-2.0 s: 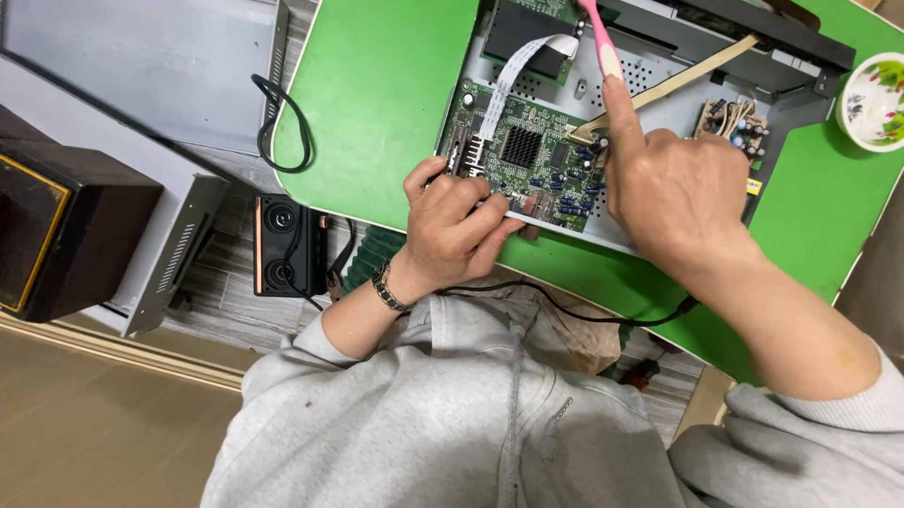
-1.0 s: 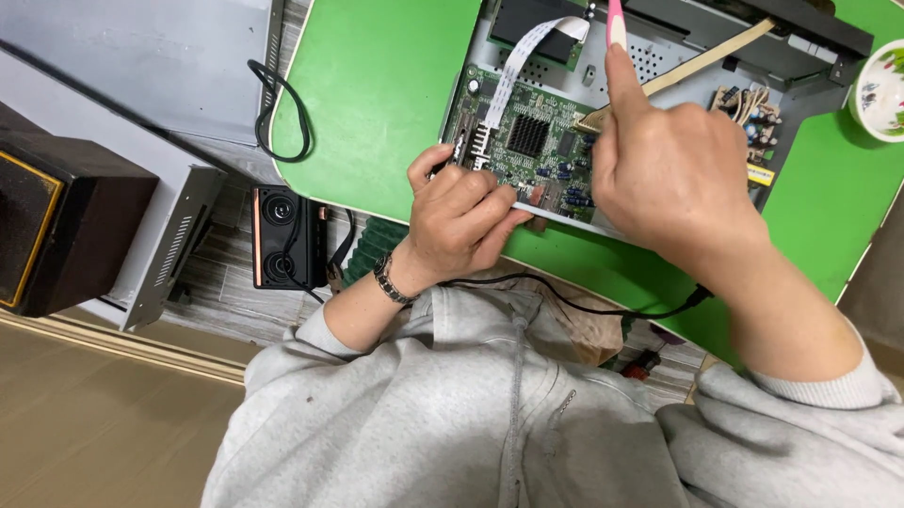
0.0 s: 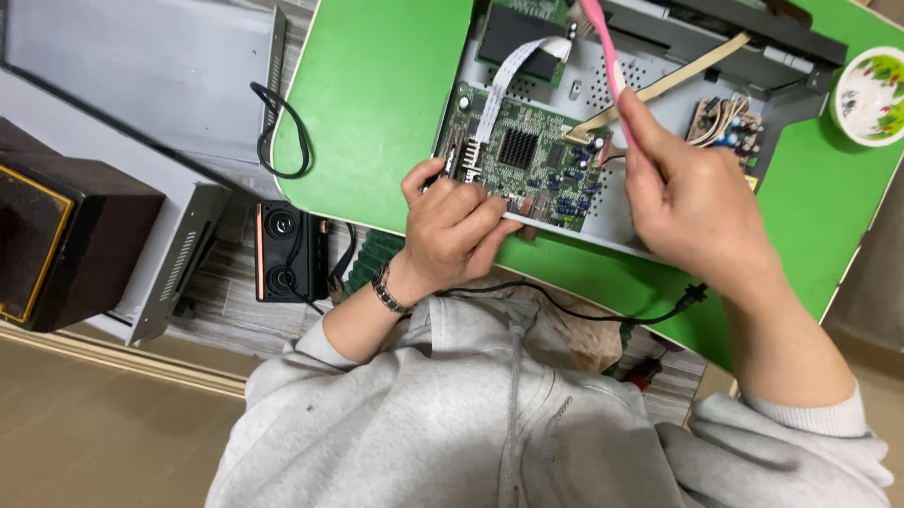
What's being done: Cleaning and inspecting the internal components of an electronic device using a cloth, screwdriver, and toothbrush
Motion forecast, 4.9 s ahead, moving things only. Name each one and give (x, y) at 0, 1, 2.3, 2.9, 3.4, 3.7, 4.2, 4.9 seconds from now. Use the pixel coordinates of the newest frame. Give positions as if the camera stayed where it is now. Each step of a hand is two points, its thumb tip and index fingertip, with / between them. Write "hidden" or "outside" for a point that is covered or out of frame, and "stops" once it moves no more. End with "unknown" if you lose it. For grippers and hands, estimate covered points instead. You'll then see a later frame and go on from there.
pink toothbrush: (614, 76) (617, 72) (617, 82) (616, 82) (621, 81) (650, 95) (629, 81) (612, 108)
right hand: (636, 157)/(620, 91) (633, 143)/(622, 82) (608, 154)/(622, 82) (613, 158)/(616, 80) (639, 159)/(633, 86) (684, 165)/(661, 100) (636, 160)/(639, 87) (617, 186)/(616, 108)

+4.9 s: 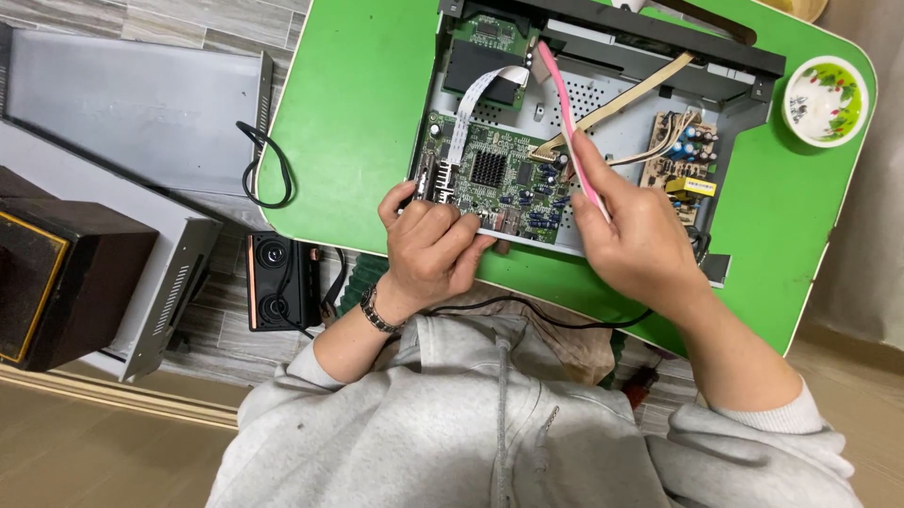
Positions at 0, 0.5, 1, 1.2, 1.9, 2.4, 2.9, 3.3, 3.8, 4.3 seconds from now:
pink toothbrush: (569, 130) (600, 197) (601, 248) (594, 250) (654, 235) (634, 242) (623, 242) (611, 252) (597, 253) (590, 255)
left hand: (489, 236)/(474, 227) (487, 243)/(475, 220) (514, 200)/(519, 168) (512, 193)/(514, 183) (107, 232)/(158, 250) (203, 201)/(243, 191) (240, 196)/(249, 173) (247, 196)/(253, 174) (259, 196)/(260, 176) (313, 194)/(313, 173)
right hand: (581, 200)/(574, 130) (641, 275)/(625, 214) (654, 325)/(632, 268) (641, 324)/(622, 272) (679, 320)/(679, 262) (663, 321)/(655, 266) (658, 323)/(645, 269) (646, 323)/(632, 269) (635, 324)/(621, 268) (630, 323)/(612, 268)

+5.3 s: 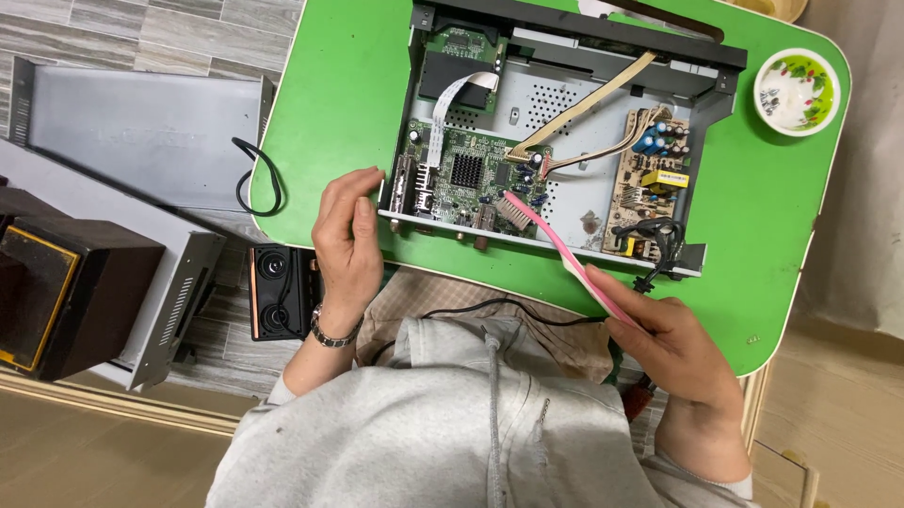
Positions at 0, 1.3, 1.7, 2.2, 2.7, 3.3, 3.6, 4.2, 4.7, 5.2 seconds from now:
pink toothbrush: (569, 257) (485, 70) (489, 80) (522, 63) (499, 88) (515, 100) (497, 75) (545, 77) (531, 68) (533, 86)
left hand: (360, 198)/(382, 173) (409, 188)/(416, 193) (404, 189)/(415, 194) (403, 191)/(413, 194) (403, 192)/(413, 196) (402, 194)/(412, 197) (402, 194)/(412, 199) stops
right hand: (612, 323)/(591, 274) (514, 145)/(491, 84) (529, 149)/(498, 95) (569, 135)/(531, 79) (538, 159)/(514, 98) (548, 173)/(523, 114) (549, 153)/(509, 94) (624, 119)/(555, 89) (623, 111)/(534, 64) (560, 163)/(542, 98)

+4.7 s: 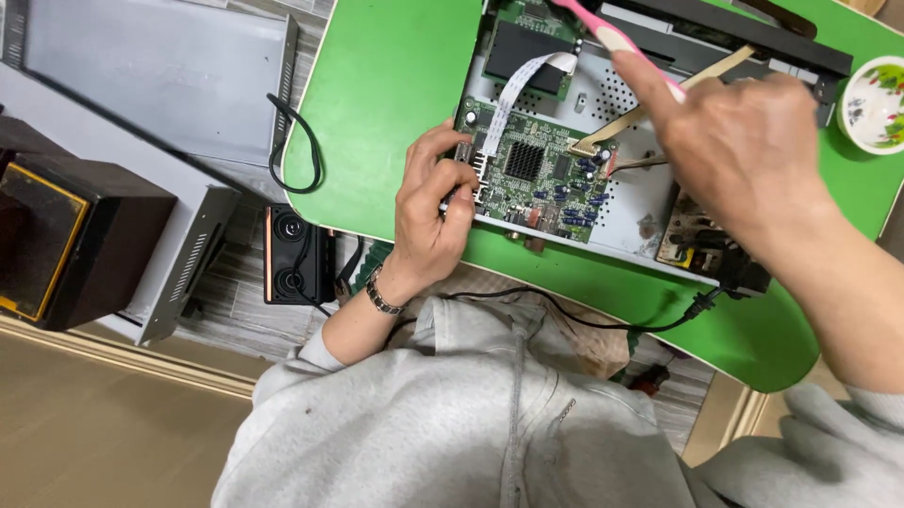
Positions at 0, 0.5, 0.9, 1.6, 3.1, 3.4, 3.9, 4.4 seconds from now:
pink toothbrush: (617, 42) (625, 67) (579, 70) (462, 40) (768, 64) (785, 78) (832, 92) (859, 102)
left hand: (462, 182)/(474, 186) (463, 180)/(475, 186) (463, 178)/(475, 179) (471, 185)/(464, 196) (479, 172)/(494, 180) (481, 170)/(492, 182) (474, 180)/(490, 186) (471, 177)/(490, 186)
right hand: (716, 105)/(622, 38) (642, 160)/(630, 82) (561, 140)/(592, 55) (410, 79)/(508, 16) (806, 98)/(793, 61) (822, 101)/(817, 70) (863, 111)/(855, 84) (825, 89)/(827, 85)

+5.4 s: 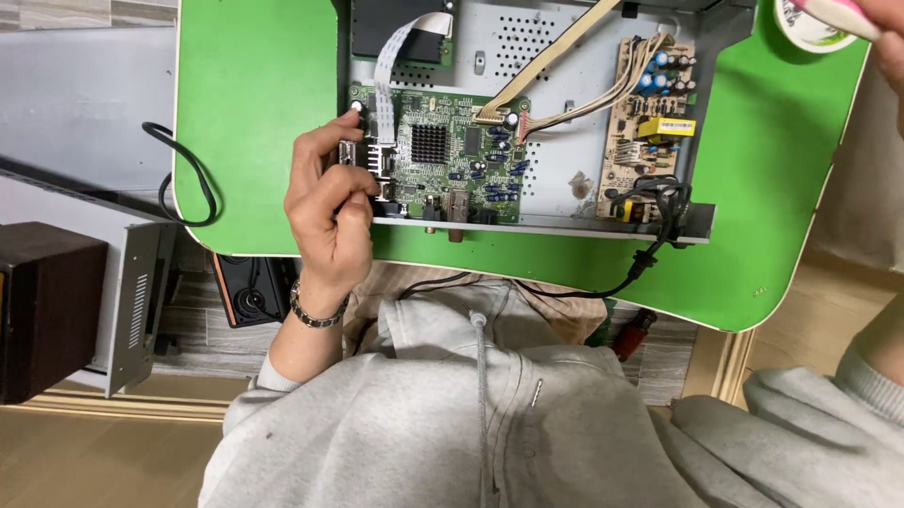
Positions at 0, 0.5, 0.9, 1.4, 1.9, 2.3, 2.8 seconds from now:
pink toothbrush: (840, 16) (776, 34) hidden hidden hidden (788, 167) (756, 190)
left hand: (359, 196)/(372, 199) (358, 191)/(372, 195) (357, 193)/(371, 197) (473, 205)/(490, 203) (457, 190)/(448, 111) (346, 223)/(306, 144) (351, 220)/(332, 153)
right hand: (864, 47)/(844, 9) (806, 46)/(792, 25) unknown

